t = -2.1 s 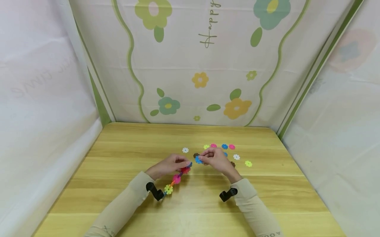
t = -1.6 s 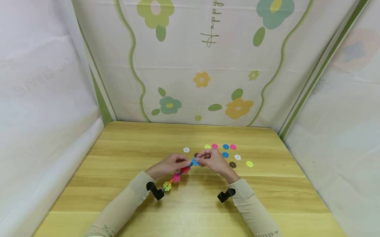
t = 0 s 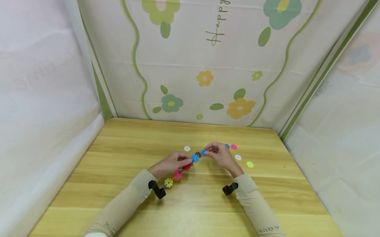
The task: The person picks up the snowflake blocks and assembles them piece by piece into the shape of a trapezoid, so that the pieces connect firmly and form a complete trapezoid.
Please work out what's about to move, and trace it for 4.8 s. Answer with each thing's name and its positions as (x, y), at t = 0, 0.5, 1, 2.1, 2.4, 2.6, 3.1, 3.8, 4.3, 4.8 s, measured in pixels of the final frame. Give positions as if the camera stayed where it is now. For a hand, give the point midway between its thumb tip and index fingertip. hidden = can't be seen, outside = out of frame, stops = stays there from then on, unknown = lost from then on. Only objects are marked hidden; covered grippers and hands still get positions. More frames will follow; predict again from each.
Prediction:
multicolored snowflake block chain: (178, 174) (179, 174) (179, 173) (191, 172) (196, 174) (197, 177) (198, 180) (198, 181) (199, 179) (201, 174)
blue snowflake block: (195, 159) (196, 158) (196, 158) (207, 161) (214, 167) (215, 173) (215, 180) stops
blue snowflake block: (204, 153) (201, 153) (201, 153) (211, 158) (218, 164) (220, 171) (220, 179) stops
brown snowflake block: (234, 164) (234, 164) (234, 164) (234, 164) (234, 164) (234, 164) (234, 164) (233, 164) (232, 164) (213, 156)
left hand: (192, 163) (192, 163) (193, 161) (183, 164) (175, 179) (175, 186) (175, 185) (174, 184) (175, 177) (179, 168)
right hand: (204, 153) (202, 152) (202, 154) (212, 160) (220, 167) (221, 173) (223, 181) (234, 166) (234, 166) (214, 158)

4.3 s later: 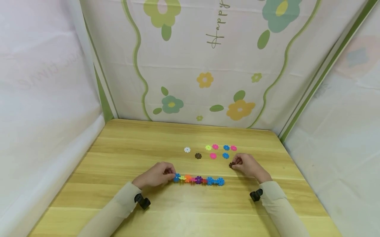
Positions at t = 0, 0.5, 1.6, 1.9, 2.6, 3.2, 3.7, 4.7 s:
brown snowflake block: (232, 165) (212, 157) (187, 161) (187, 162) (186, 163) (185, 161) (184, 162) (185, 164)
left hand: (175, 178) (179, 169) stops
right hand: (233, 167) (214, 158) (188, 163) (187, 164) (186, 164) (186, 162) (185, 163) (184, 165)

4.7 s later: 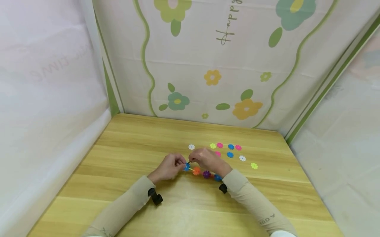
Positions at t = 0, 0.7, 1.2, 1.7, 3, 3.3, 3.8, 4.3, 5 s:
white snowflake block: (191, 147) (191, 147) (191, 147) (191, 148) (190, 160) (189, 161) stops
right hand: (189, 162) (189, 165) (197, 150) (190, 149) (191, 160) (189, 162) (192, 160) (203, 153) (201, 155)

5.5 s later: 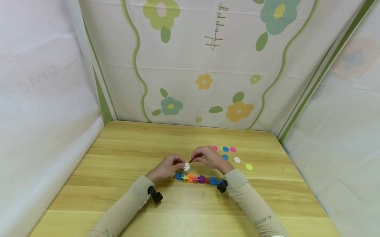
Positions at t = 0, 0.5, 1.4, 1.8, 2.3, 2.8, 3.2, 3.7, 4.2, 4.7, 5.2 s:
yellow snowflake block: (207, 148) (207, 148) (207, 148) (206, 149) (208, 153) (205, 155) (198, 157) (194, 159) stops
left hand: (185, 166) (185, 167) (188, 165) (189, 164) (192, 163) (192, 164) (192, 164) (192, 165) (191, 166) (192, 166) (192, 163)
right hand: (191, 162) (190, 165) (210, 149) (207, 149) (209, 153) (207, 155) (200, 158) (196, 160) (197, 160) (213, 157) (213, 161)

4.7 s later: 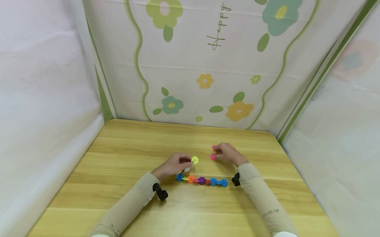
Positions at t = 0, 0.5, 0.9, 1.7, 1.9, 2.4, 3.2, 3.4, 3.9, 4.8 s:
pink snowflake block: (213, 157) (213, 158) (209, 158) (202, 160) (202, 160) (200, 162) stops
blue snowflake block: (226, 156) (226, 156) (226, 156) (226, 156) (226, 156) (226, 156) (225, 155) (225, 155) (224, 159) (206, 160)
right hand: (213, 156) (213, 160) (208, 161) (201, 164) (201, 164) (199, 164) (219, 155) (224, 157) (223, 159) (206, 161)

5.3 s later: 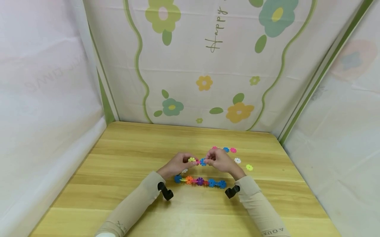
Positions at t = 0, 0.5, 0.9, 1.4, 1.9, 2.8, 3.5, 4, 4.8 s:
white snowflake block: (237, 161) (237, 161) (237, 161) (237, 161) (237, 161) (236, 160) (231, 162) (213, 159) (206, 160)
right hand: (205, 163) (203, 162) (202, 162) (202, 162) (202, 162) (236, 159) (233, 162) (214, 160) (206, 164)

